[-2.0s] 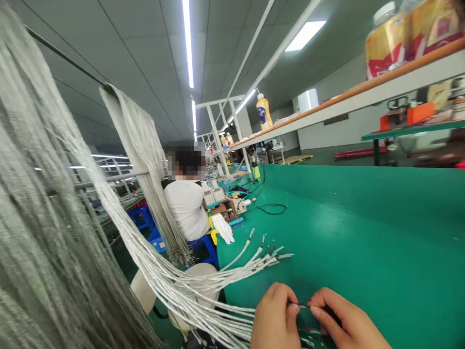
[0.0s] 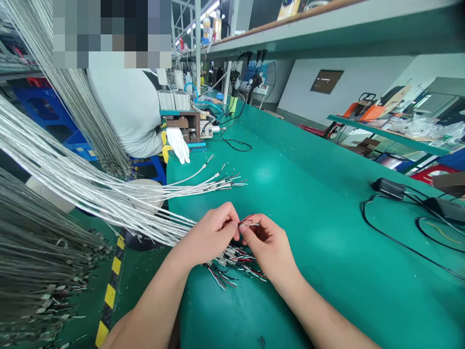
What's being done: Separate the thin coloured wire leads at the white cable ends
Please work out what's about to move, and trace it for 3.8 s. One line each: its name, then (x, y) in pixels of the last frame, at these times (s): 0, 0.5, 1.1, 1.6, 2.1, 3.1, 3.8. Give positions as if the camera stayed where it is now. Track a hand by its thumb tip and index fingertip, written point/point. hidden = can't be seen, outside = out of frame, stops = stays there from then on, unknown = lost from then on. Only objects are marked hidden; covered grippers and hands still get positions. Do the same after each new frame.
left hand: (236, 221)/(237, 229) (231, 227)/(235, 232) (236, 225)/(239, 232) (244, 214)/(237, 228) (244, 216)/(238, 229) (238, 215)/(238, 225) (234, 215)/(237, 222)
right hand: (240, 225)/(241, 229) (237, 225)/(240, 229) (243, 225)/(244, 227) (253, 216)/(251, 217) (248, 222)/(250, 226) (249, 223)/(250, 222) (255, 225)/(255, 225)

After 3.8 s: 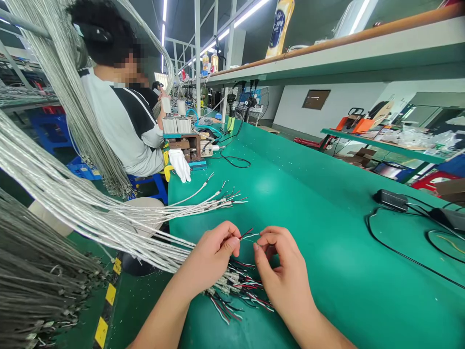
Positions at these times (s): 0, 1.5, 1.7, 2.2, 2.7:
left hand: (237, 236)/(239, 244) (246, 242)/(248, 248) (245, 242)/(249, 247) (243, 239)/(245, 245) (242, 238)/(242, 243)
right hand: (258, 247)/(258, 247) (263, 244)/(259, 237) (261, 242)/(258, 244) (259, 241)/(257, 243) (258, 240)/(257, 248)

